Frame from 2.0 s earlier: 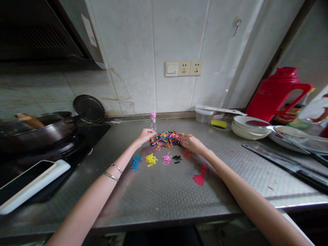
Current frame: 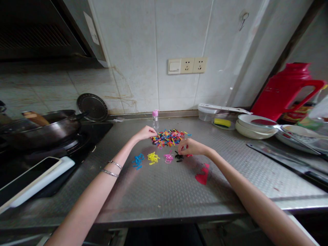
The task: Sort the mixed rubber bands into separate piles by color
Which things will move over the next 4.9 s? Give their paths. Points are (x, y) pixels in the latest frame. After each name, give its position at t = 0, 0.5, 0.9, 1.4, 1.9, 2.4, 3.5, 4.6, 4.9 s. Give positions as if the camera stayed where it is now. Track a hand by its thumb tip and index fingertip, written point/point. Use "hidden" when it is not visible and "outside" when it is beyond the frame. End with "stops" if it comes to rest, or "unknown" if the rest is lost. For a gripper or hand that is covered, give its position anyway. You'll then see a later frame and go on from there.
pink rubber band: hidden hidden hidden hidden (154, 136) (153, 136) (167, 155) hidden hidden
left hand: (158, 135)/(157, 137) (149, 141)/(149, 141) (154, 144)/(154, 144) (155, 138)/(154, 139) (154, 136)/(153, 139) (154, 137)/(153, 139) (166, 155)/(167, 157) (155, 142)/(156, 142) (156, 143)/(158, 144)
right hand: (181, 153)/(180, 154) (184, 143)/(183, 145) (185, 143)/(184, 145) (185, 143)/(184, 145) (184, 144)/(184, 145) (186, 142)/(183, 141) (182, 144)/(181, 145) (182, 149)/(181, 150) (184, 142)/(181, 143)

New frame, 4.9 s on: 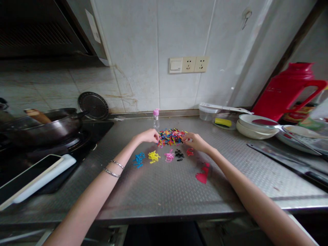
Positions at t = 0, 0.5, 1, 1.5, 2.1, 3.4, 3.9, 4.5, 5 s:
blue rubber band: hidden hidden hidden hidden (162, 145) (152, 142) (136, 153) hidden hidden
left hand: (157, 142)/(158, 143) (159, 147)/(160, 147) (162, 148)/(161, 147) (161, 147)/(162, 147) (161, 147)/(162, 147) (151, 144)/(151, 145) (134, 154)/(135, 153) (172, 143)/(172, 138) (173, 143)/(175, 141)
right hand: (185, 141)/(182, 142) (180, 144)/(179, 144) (179, 143)/(180, 143) (181, 142)/(180, 143) (182, 141)/(181, 142) (183, 141)/(179, 142) (182, 141)/(179, 142) (180, 141)/(176, 139) (179, 141)/(174, 139)

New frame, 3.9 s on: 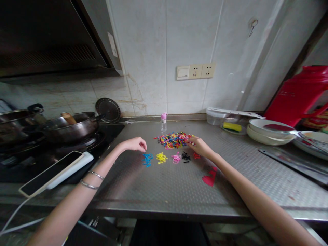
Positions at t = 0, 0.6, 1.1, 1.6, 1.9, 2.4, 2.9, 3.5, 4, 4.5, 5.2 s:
blue rubber band: hidden hidden hidden (182, 142) (180, 143) (158, 142) (147, 151) hidden hidden hidden hidden
pink rubber band: hidden hidden hidden hidden (185, 142) (181, 142) (176, 150) hidden hidden hidden hidden
left hand: (144, 153)/(145, 152) (179, 144)/(180, 140) (180, 145)/(182, 143) (183, 145)/(185, 144) (181, 143)/(182, 144) (157, 143)/(158, 144) (146, 151)/(148, 152) (166, 146)/(167, 147) stops
right hand: (189, 144)/(186, 144) (187, 143)/(183, 141) (186, 143)/(181, 141) (186, 144)/(181, 141) (186, 143)/(182, 141) (184, 145)/(179, 143) (178, 151)/(174, 148) (185, 145)/(181, 143) (186, 144)/(182, 143) (185, 146)/(180, 145) (174, 148)/(169, 147)

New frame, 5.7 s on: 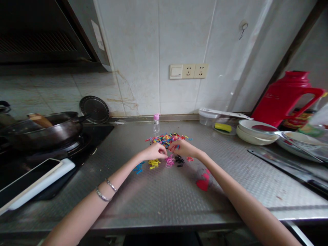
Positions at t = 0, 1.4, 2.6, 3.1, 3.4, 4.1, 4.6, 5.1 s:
yellow rubber band: hidden hidden hidden hidden hidden (155, 148) (154, 150) (153, 158)
left hand: (167, 157)/(166, 158) (160, 149)/(160, 150) (160, 151)/(162, 152) (158, 146)/(159, 147) (156, 150)/(156, 151) (155, 149)/(156, 151) (154, 151)/(155, 152) (152, 157)/(154, 157)
right hand: (176, 151)/(169, 151) (181, 147)/(176, 147) (180, 144)/(178, 147) (167, 155)/(163, 156) (165, 155)/(161, 156) (167, 151)/(164, 150) (169, 150)/(164, 150) (166, 149)/(162, 149)

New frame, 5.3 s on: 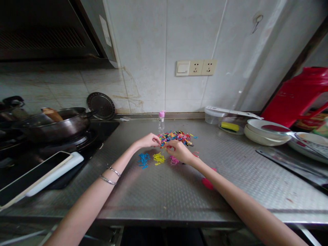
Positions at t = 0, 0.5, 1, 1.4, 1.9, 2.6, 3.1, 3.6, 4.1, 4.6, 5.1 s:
yellow rubber band: hidden (164, 147) (163, 155) hidden hidden hidden hidden hidden hidden hidden hidden
red rubber band: hidden hidden hidden hidden hidden hidden hidden (177, 141) (195, 153) (198, 156) hidden
left hand: (160, 147)/(162, 147) (162, 148)/(164, 149) (163, 155)/(163, 155) (164, 147)/(163, 149) (165, 143)/(164, 145) (174, 145)/(177, 145) (178, 146)/(176, 146) (177, 141)/(177, 143) (194, 154)/(195, 155) (197, 156)/(199, 157) (178, 137)/(180, 137)
right hand: (168, 150)/(163, 149) (179, 141)/(175, 141) (179, 146)/(176, 145) (178, 146)/(177, 146) (193, 142)/(191, 144) (200, 144)/(197, 147) (198, 144)/(195, 146) (198, 142)/(195, 143) (198, 141)/(194, 142) stops

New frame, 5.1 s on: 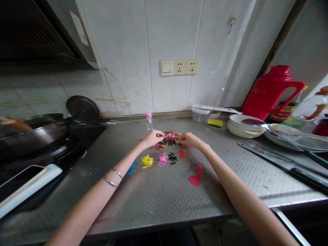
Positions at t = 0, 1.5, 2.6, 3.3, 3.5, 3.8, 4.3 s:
left hand: (164, 138)/(166, 138) (153, 140)/(154, 140) (171, 148)/(173, 149) (155, 142)/(157, 142) (148, 140)/(150, 140) (147, 143)/(149, 143) (154, 150)/(156, 150)
right hand: (181, 141)/(180, 143) (163, 148)/(160, 148) (179, 138)/(178, 139) (180, 144)/(179, 145) (180, 144)/(179, 145) (176, 145)/(174, 147) (177, 146)/(174, 149)

